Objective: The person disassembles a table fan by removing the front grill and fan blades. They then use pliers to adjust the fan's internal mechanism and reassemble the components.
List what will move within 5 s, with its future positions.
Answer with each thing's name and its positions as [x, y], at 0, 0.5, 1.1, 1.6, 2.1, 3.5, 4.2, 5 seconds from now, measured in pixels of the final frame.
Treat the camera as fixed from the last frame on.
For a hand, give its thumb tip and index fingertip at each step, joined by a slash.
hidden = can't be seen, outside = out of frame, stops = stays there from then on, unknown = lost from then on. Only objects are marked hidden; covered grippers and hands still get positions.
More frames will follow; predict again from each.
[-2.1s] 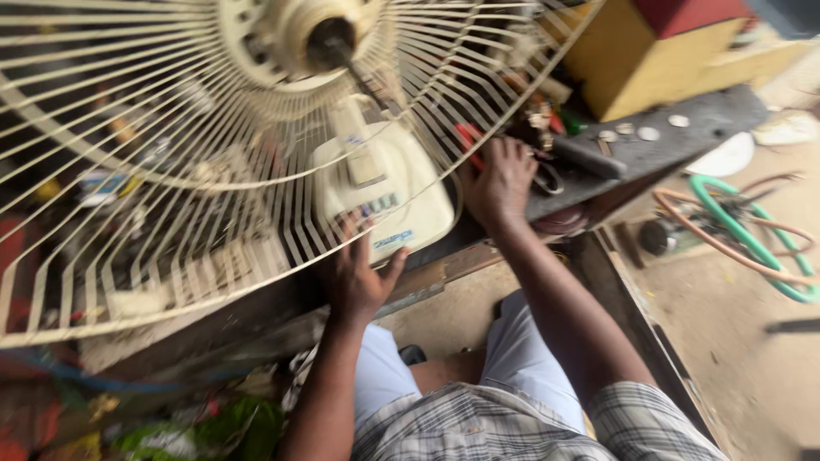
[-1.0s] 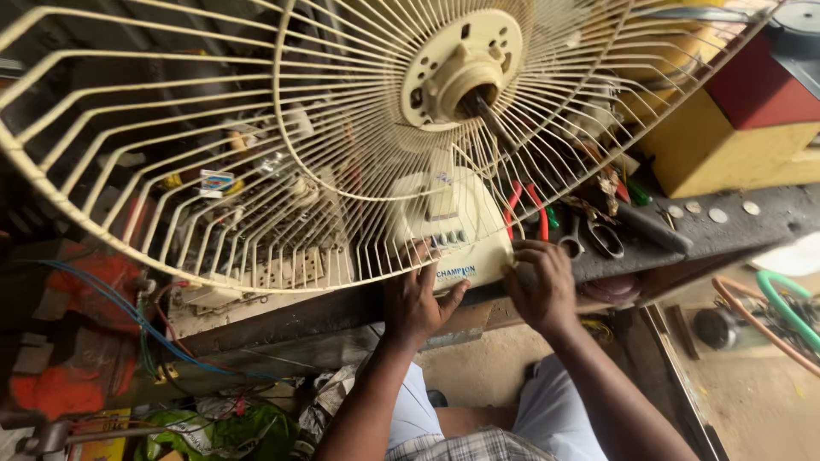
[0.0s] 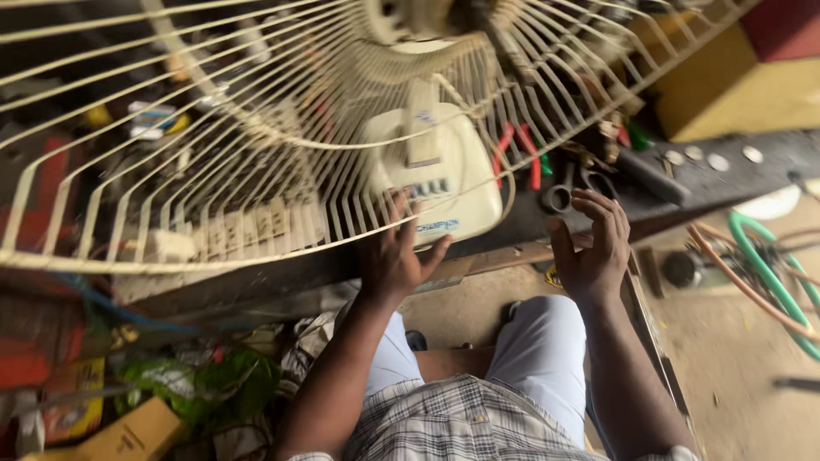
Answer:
cream fan power cord: [510, 192] [510, 192] [510, 192] [510, 192] [510, 192] [565, 231] [529, 321] [455, 287]
left hand: [449, 238]/[416, 200] [453, 233]/[420, 194] [454, 233]/[422, 197] [456, 230]/[422, 186] [461, 234]/[429, 190] [446, 232]/[416, 197] [527, 285]/[533, 274] [515, 306]/[516, 291]
right hand: [558, 220]/[578, 200] [523, 204]/[528, 197] [538, 76]/[557, 55] unknown

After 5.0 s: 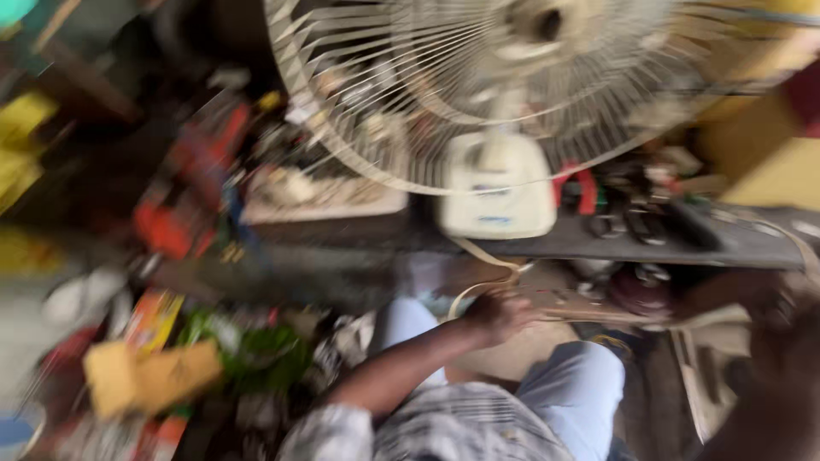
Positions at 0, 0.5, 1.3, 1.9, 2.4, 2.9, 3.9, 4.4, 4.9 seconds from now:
cream fan power cord: [493, 288] [487, 274] [379, 308] [353, 369] [341, 340] [358, 332] [370, 331] [366, 271] [366, 271]
left hand: [545, 326]/[549, 315] [536, 360]/[543, 308] [329, 236]/[317, 218] [311, 282]/[291, 263] [344, 240]/[343, 223] [369, 191]/[373, 188] [370, 195]/[362, 192] [354, 215]/[355, 205] [470, 242]/[454, 205]
right hand: outside/[786, 282] [632, 349]/[641, 340] [425, 339]/[412, 296] [340, 231]/[332, 208] [363, 140]/[355, 121] [510, 324]/[510, 305] [510, 277]/[513, 262] [464, 220]/[490, 181] [470, 218]/[490, 190]

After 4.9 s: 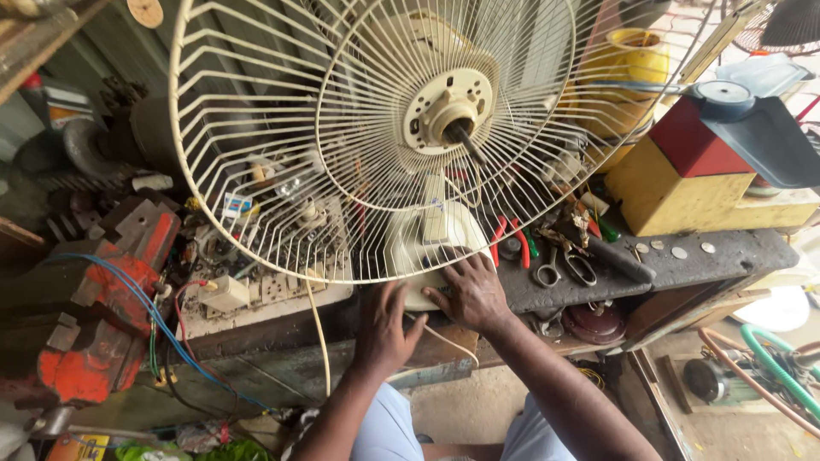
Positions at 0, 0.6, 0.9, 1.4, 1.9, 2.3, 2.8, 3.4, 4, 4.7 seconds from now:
left hand: [427, 313]/[405, 279] [443, 313]/[422, 253] [444, 313]/[422, 256] [443, 314]/[421, 254] [446, 313]/[423, 254] [445, 316]/[421, 256] [439, 317]/[419, 261] stops
right hand: [423, 290]/[437, 258] [433, 288]/[446, 263] [435, 288]/[446, 266] [436, 287]/[448, 268] [437, 286]/[449, 269] [438, 286]/[450, 270] stops

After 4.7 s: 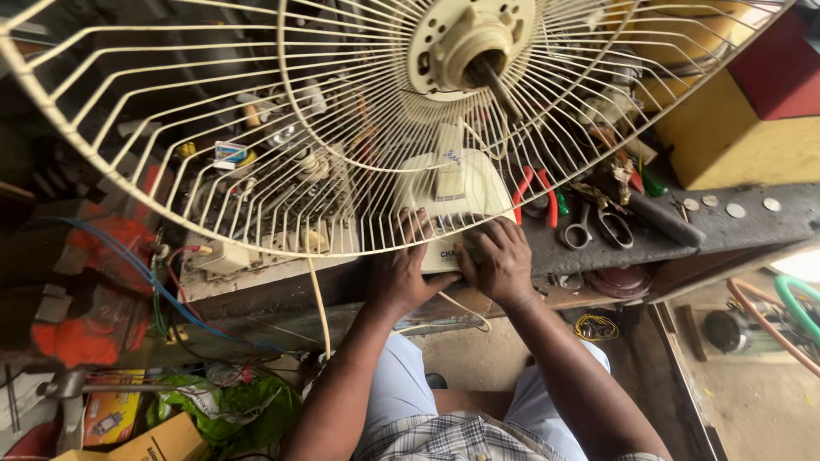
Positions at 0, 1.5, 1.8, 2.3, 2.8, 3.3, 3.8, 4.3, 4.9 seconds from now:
left hand: [455, 277]/[431, 219] [465, 278]/[445, 216] [469, 279]/[448, 218] stops
right hand: [459, 246]/[468, 232] [484, 239]/[510, 222] [525, 137]/[582, 110] [545, 78]/[560, 37] [566, 66]/[592, 29] [571, 62]/[608, 23] [571, 60]/[616, 28] [574, 60]/[621, 31] [569, 72]/[627, 40]

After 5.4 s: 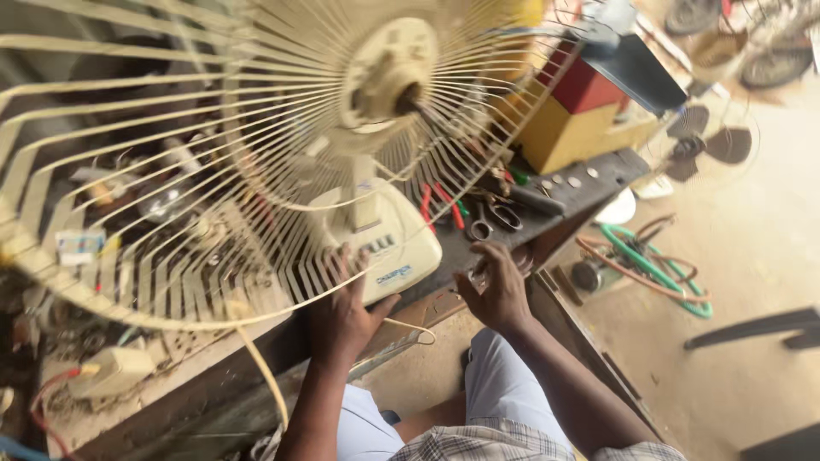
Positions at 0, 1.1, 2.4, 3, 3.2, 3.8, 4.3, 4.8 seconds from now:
dark blue three-blade fan propeller: [600, 38] [600, 38] [641, 255] [547, 315] [533, 331] [547, 340] [519, 321] [522, 309]
left hand: [397, 297]/[363, 249] [384, 305]/[349, 258] [478, 344]/[467, 314] [545, 324]/[537, 301] [527, 339]/[522, 317] [532, 349]/[531, 326] [495, 334]/[503, 320] [460, 331]/[461, 314]
right hand: [458, 275]/[476, 245] [520, 192]/[534, 181] [634, 359]/[580, 300] [509, 414]/[502, 336] [556, 390]/[517, 339] [549, 320]/[531, 308] [519, 334]/[524, 296] [549, 308]/[558, 283]

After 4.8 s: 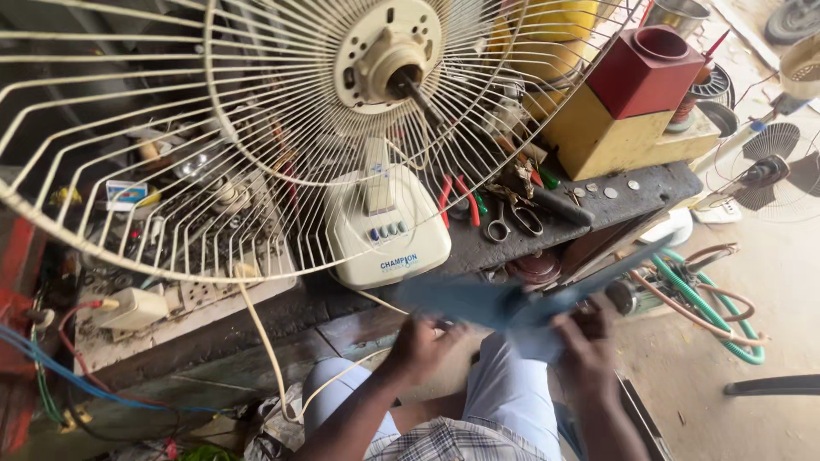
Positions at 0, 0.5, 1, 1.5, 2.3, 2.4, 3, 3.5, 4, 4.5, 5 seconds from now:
dark blue three-blade fan propeller: [532, 318] [683, 154] [674, 59] [670, 47] [660, 105] stops
green-handled screwdriver: [480, 205] [480, 205] [480, 205] [480, 205] [480, 205] [480, 205] [522, 201] [575, 196] [535, 118] [519, 109] [465, 119]
left hand: [462, 330]/[466, 313] [387, 292]/[361, 268] [391, 292]/[361, 270] [391, 290]/[358, 264] [400, 283]/[365, 254] [400, 278]/[367, 251] [395, 273]/[366, 249] [391, 274]/[363, 252] [390, 272]/[361, 252] [391, 272]/[364, 253] [384, 278]/[359, 255]
right hand: [563, 322]/[577, 297] [708, 178]/[735, 157] [693, 44]/[702, 45] [715, 28]/[751, 21] [542, 151]/[545, 153] [583, 110]/[585, 111] [487, 206]/[493, 202] [571, 194]/[567, 182] [530, 128]/[563, 94] [508, 124]/[532, 92] [461, 126]/[488, 95]

